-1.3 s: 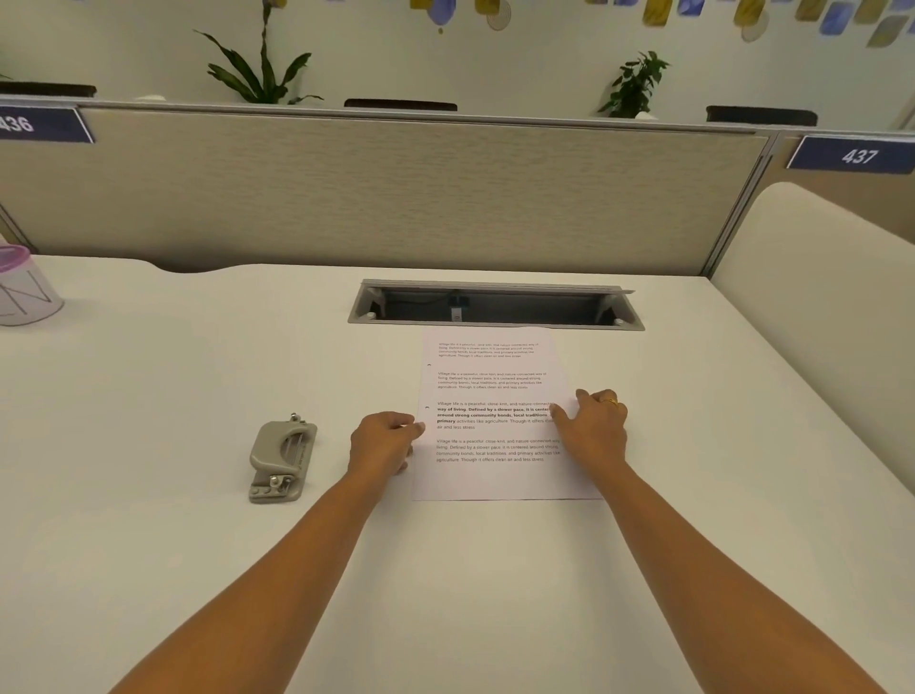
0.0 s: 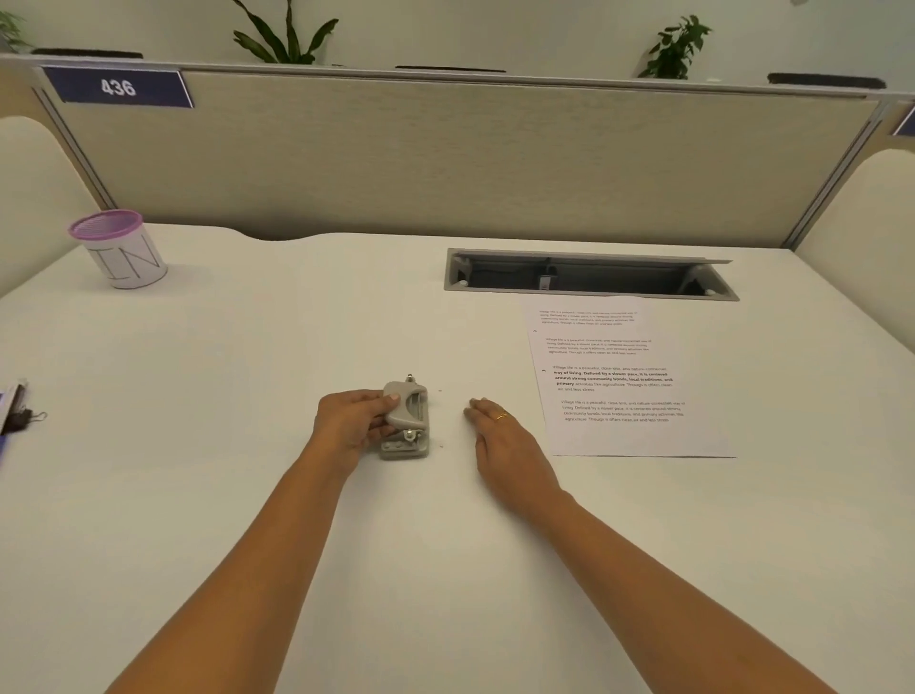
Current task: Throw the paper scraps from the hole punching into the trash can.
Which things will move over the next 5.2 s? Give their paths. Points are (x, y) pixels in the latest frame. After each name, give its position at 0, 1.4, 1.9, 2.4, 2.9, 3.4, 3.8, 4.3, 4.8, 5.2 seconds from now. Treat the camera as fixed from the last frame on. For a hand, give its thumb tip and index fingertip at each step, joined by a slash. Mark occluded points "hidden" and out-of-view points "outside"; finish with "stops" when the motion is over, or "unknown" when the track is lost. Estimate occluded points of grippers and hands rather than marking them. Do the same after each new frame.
grey metal hole punch: (406, 419) (163, 429) (152, 424) stops
left hand: (397, 401)/(391, 401) (143, 407)/(135, 389) (270, 446)/(262, 417) (267, 447)/(259, 417) (265, 448)/(260, 421) (262, 448)/(259, 419) (265, 447)/(261, 419) (126, 371)/(134, 355) (69, 322)/(68, 307) (97, 313)/(89, 298)
right hand: (486, 429)/(468, 399) (453, 408)/(443, 385) (453, 421)/(435, 400) (458, 419)/(429, 389) (449, 460)/(455, 463) (465, 448)/(453, 453) (436, 432)/(427, 435) (269, 390)/(265, 393) (119, 259)/(126, 259) (82, 201)/(99, 197)

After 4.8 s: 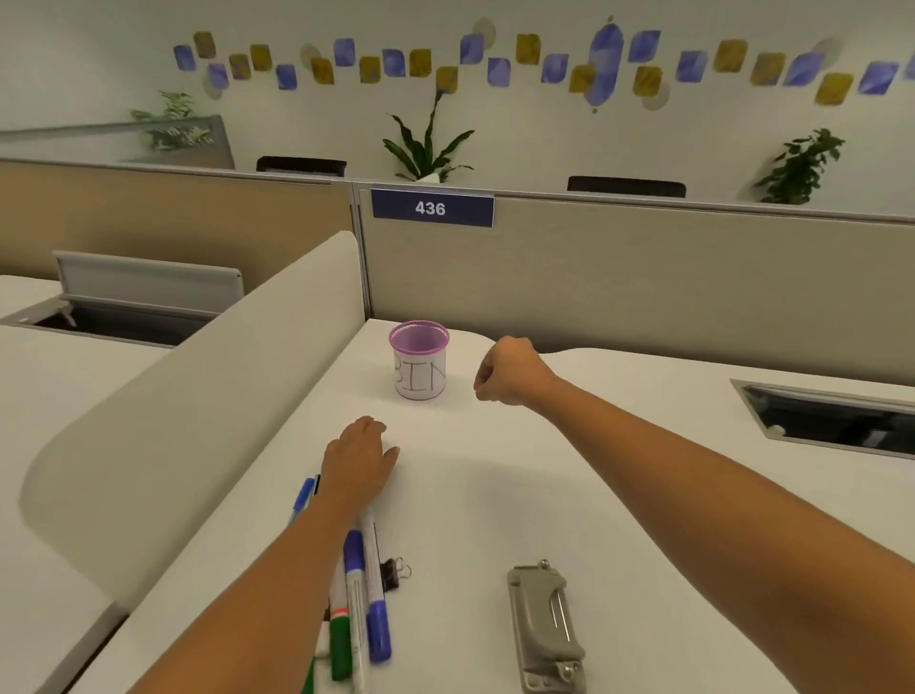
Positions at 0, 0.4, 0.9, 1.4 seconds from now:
right hand: (485, 392)/(482, 389) (419, 319)/(426, 313) stops

